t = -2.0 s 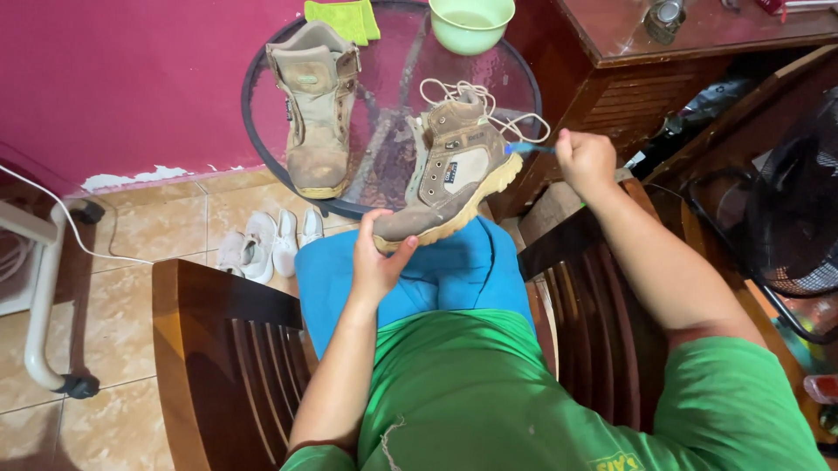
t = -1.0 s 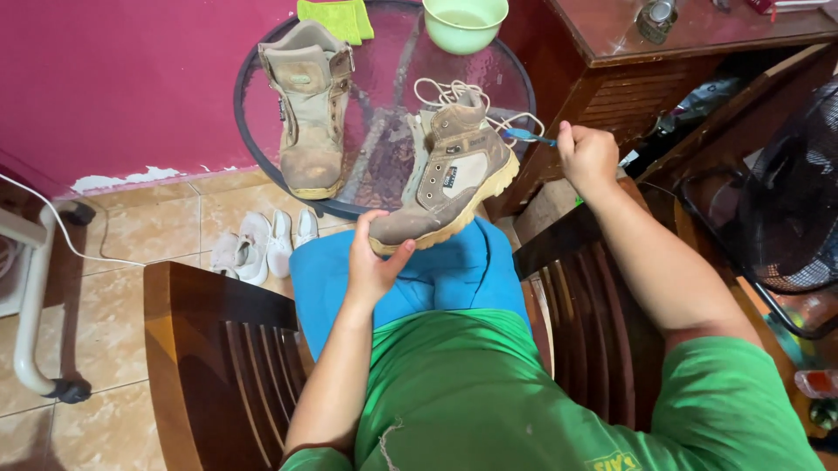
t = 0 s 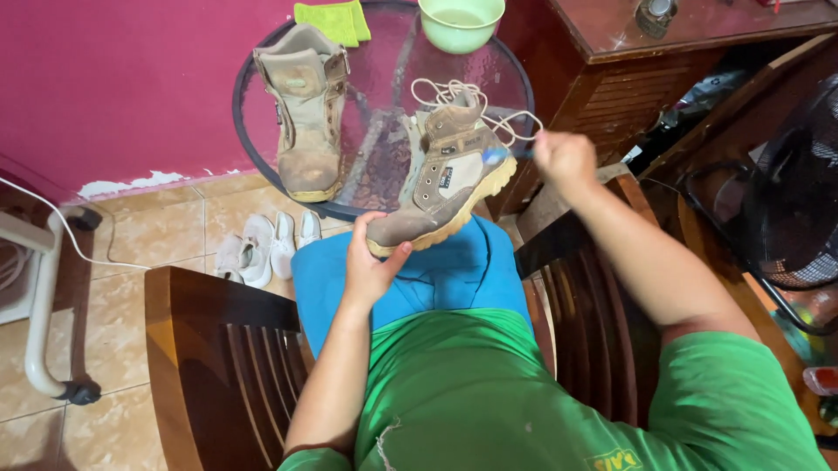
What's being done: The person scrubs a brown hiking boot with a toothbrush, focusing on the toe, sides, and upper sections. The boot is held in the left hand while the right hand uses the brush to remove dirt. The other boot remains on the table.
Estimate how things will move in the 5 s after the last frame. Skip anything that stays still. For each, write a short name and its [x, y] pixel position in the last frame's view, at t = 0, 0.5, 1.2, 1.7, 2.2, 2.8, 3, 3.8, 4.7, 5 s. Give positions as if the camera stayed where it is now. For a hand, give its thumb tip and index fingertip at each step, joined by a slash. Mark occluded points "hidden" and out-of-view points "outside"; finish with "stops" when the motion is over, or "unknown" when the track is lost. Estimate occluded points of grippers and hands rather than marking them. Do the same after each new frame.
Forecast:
blue toothbrush: [512, 153] [464, 216] [530, 137] [532, 136] [527, 145] [534, 137] [493, 189] [490, 176] [477, 112] [467, 135]
right hand: [534, 137]/[540, 154] [485, 186]/[507, 205] [556, 127]/[561, 152] [556, 125]/[561, 153] [553, 132]/[563, 158] [558, 128]/[565, 153] [510, 164]/[523, 181] [512, 146]/[526, 171] [511, 83]/[521, 122] [495, 103]/[513, 131]

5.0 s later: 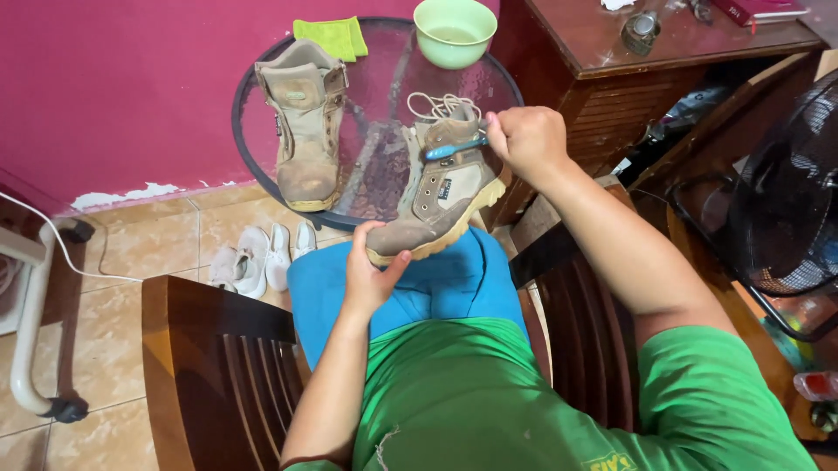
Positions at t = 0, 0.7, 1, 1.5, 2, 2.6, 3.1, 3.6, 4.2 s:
blue toothbrush: [461, 147] [487, 133] [455, 193] [472, 155] [514, 130] [500, 180] [516, 150] [536, 141] [516, 162]
right hand: [488, 116]/[506, 142] [510, 114]/[524, 145] [480, 157]/[499, 173] [502, 125]/[521, 150] [544, 114]/[551, 145] [519, 155]/[533, 174] [540, 137]/[549, 161] [562, 129]/[569, 157] [534, 144]/[543, 170]

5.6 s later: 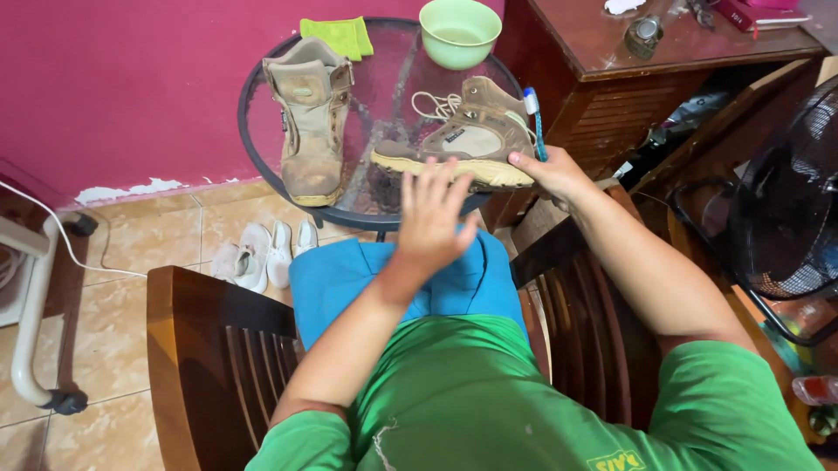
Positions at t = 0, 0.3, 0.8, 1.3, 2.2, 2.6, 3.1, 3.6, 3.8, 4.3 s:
brown hiking boot: [465, 139] [454, 138] [428, 172] [430, 178] [438, 191] [437, 188] [412, 177] stops
blue toothbrush: [538, 130] [529, 135] [476, 203] [462, 214] [486, 209] [501, 152] [475, 149] [414, 174] [457, 109] [446, 201]
left hand: [474, 218]/[472, 175] [484, 207]/[475, 156] [456, 222]/[410, 198] [461, 239]/[414, 207] [463, 253]/[434, 224] [461, 251]/[429, 222] [418, 229]/[361, 204] [427, 236]/[369, 214] stops
right hand: [506, 147]/[519, 161] [487, 163]/[498, 159] [487, 225]/[479, 219] [490, 227]/[480, 218] [518, 216]/[517, 206] [537, 150]/[542, 144] [510, 165]/[509, 152] [458, 178]/[465, 168] [495, 126]/[510, 122] [480, 202]/[479, 190]

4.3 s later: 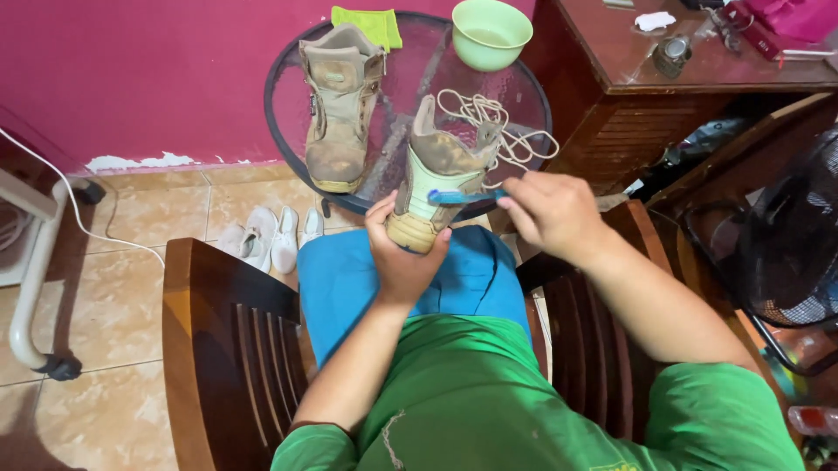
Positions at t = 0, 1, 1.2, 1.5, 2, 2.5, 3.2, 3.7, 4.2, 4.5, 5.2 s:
blue toothbrush: [470, 198] [505, 158] [496, 170] [470, 197] [467, 201] [466, 211] [476, 194] [464, 207] [461, 213] [501, 160] [469, 207]
left hand: [447, 230]/[394, 206] [446, 230]/[391, 205] [444, 229]/[392, 202] [442, 228]/[393, 201] [463, 239]/[410, 191] [446, 230]/[392, 187] [440, 231]/[389, 192] [438, 228]/[385, 188] [446, 234]/[394, 194] [448, 238]/[397, 197] [459, 248]/[407, 202]
right hand: [505, 201]/[504, 190] [523, 182]/[519, 170] [517, 185]/[512, 173] [494, 203]/[493, 191] [491, 210]/[481, 199] [487, 220]/[483, 208] [498, 206]/[491, 193] [485, 219]/[479, 206] [486, 224]/[480, 212] [516, 186]/[509, 173] [495, 213]/[492, 200]

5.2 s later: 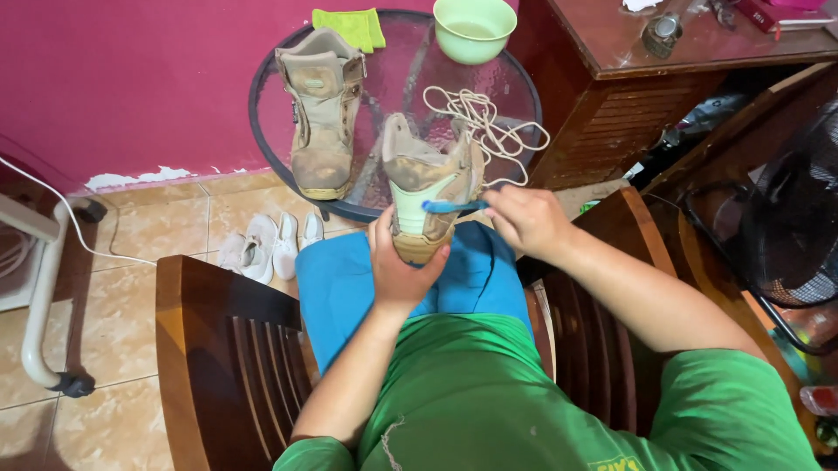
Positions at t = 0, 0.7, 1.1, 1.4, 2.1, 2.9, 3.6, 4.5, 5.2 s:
brown hiking boot: [429, 187] [439, 193] [441, 192] [443, 191] [445, 194] [439, 192] [428, 188] [407, 181] [410, 178]
blue toothbrush: [458, 207] [506, 157] [489, 168] [468, 167] [431, 131] [456, 201] [475, 175] [469, 146] [418, 211]
left hand: [449, 249]/[394, 205] [453, 254]/[404, 206] [458, 255]/[409, 205] [457, 254]/[410, 205] [459, 256]/[413, 208] [450, 256]/[403, 207] [435, 251]/[388, 205] [405, 235]/[366, 198] [412, 231]/[368, 196]
right hand: [484, 211]/[481, 198] [534, 171]/[529, 160] [522, 185]/[515, 172] [514, 166]/[514, 154] [502, 128]/[506, 131] [498, 192]/[500, 185] [507, 173]/[503, 163] [494, 162]/[490, 150] [447, 221]/[445, 209]

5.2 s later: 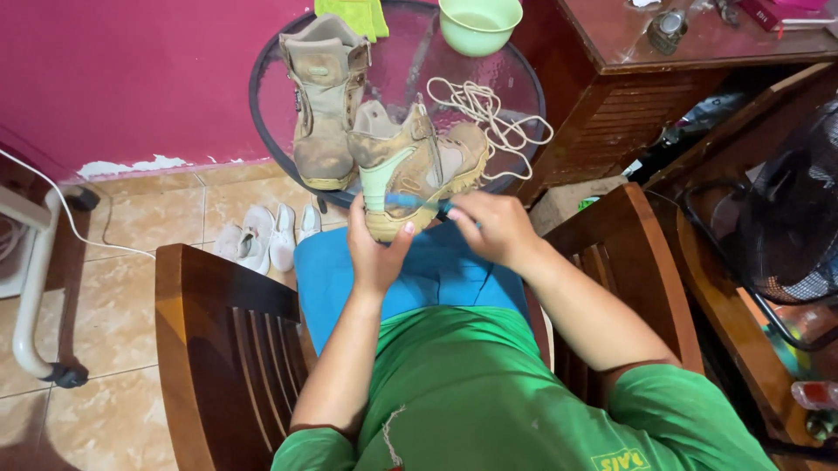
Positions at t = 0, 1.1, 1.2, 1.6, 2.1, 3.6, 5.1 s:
brown hiking boot: [414, 169] [414, 172] [413, 171] [429, 180] stops
blue toothbrush: [422, 203] [462, 193] [493, 168] [471, 191] [500, 167] [499, 163] [467, 157]
left hand: [416, 223]/[371, 187] [411, 229]/[374, 193] [409, 227]/[371, 191] [420, 232]/[387, 197] [417, 230]/[381, 195] stops
right hand: [451, 213]/[448, 201] [477, 208]/[475, 198] [502, 195]/[497, 188] [484, 211]/[476, 210] [511, 193]/[505, 191] [518, 191]/[512, 178] [495, 185]/[471, 161]

